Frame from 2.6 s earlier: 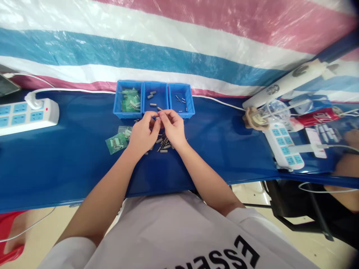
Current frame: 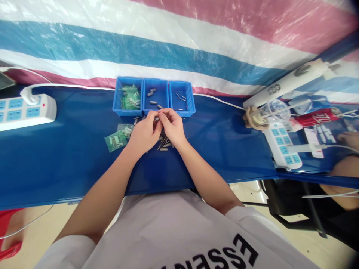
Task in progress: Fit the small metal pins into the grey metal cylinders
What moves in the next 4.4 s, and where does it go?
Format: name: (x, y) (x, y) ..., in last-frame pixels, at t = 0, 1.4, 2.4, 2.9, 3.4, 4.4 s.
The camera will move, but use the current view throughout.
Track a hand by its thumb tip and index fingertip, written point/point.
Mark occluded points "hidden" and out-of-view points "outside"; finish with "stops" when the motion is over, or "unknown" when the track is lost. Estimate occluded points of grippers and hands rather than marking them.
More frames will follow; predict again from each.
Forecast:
left hand: (161, 122)/(160, 116) (160, 125)/(160, 118) (157, 127)/(160, 120) (160, 133)/(161, 128) (160, 133)/(162, 130) (161, 133)/(165, 132)
right hand: (159, 112)/(158, 113) (159, 114)/(157, 115) (160, 123)/(154, 119) (164, 126)/(154, 118) (164, 123)/(155, 117) (167, 118)/(159, 114)

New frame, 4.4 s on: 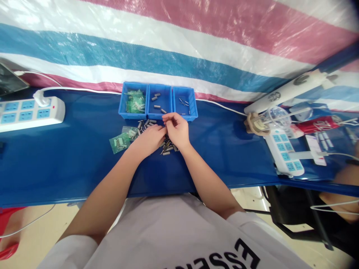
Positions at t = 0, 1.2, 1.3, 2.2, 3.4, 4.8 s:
small metal pin: (165, 123) (165, 119) (166, 119) (158, 120) (158, 118) (166, 116)
left hand: (164, 136)/(168, 136) (160, 125)/(162, 124) (160, 124)/(163, 121) (154, 117)/(158, 116) (156, 115)/(156, 125) (159, 119)/(158, 118)
right hand: (170, 122)/(163, 118) (169, 117)/(168, 115) (170, 116)/(169, 115) (156, 124)/(157, 116) (158, 120)/(159, 118) (162, 117)/(164, 115)

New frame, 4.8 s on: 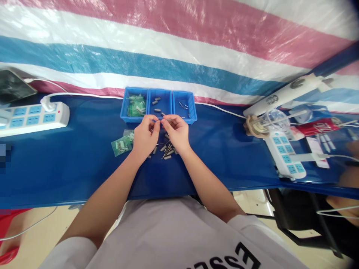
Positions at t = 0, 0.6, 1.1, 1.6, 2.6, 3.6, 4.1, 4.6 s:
right hand: (162, 120)/(164, 118) (162, 120)/(163, 119) (162, 120)/(162, 119) (162, 120)/(161, 120) (161, 121)/(161, 120) (160, 122)/(159, 122) stops

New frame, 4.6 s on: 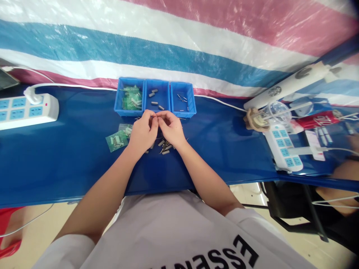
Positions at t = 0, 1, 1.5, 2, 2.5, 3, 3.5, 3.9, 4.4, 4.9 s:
right hand: (158, 118)/(155, 116) (158, 121)/(155, 118) (159, 122)/(155, 118) (159, 121)/(155, 118) (159, 121)/(155, 117) (159, 121)/(155, 117) (159, 119)/(155, 115) (158, 117)/(155, 114) (157, 117)/(154, 116) (159, 114)/(163, 106)

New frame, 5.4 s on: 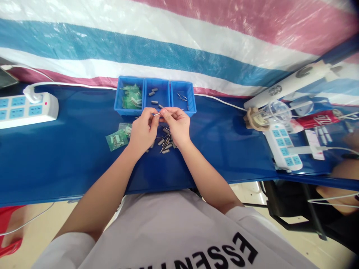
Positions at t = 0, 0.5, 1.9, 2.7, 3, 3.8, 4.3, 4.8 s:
left hand: (159, 117)/(158, 115) (158, 115)/(158, 117) (153, 112)/(150, 126) (155, 114)/(156, 120) (152, 112)/(153, 118) (154, 112)/(153, 121) stops
right hand: (162, 110)/(164, 110) (162, 110)/(162, 123) (159, 114)/(155, 128) (163, 110)/(160, 123) (156, 116)/(155, 116) (157, 113)/(158, 121) (158, 113)/(160, 127) (158, 113)/(158, 123)

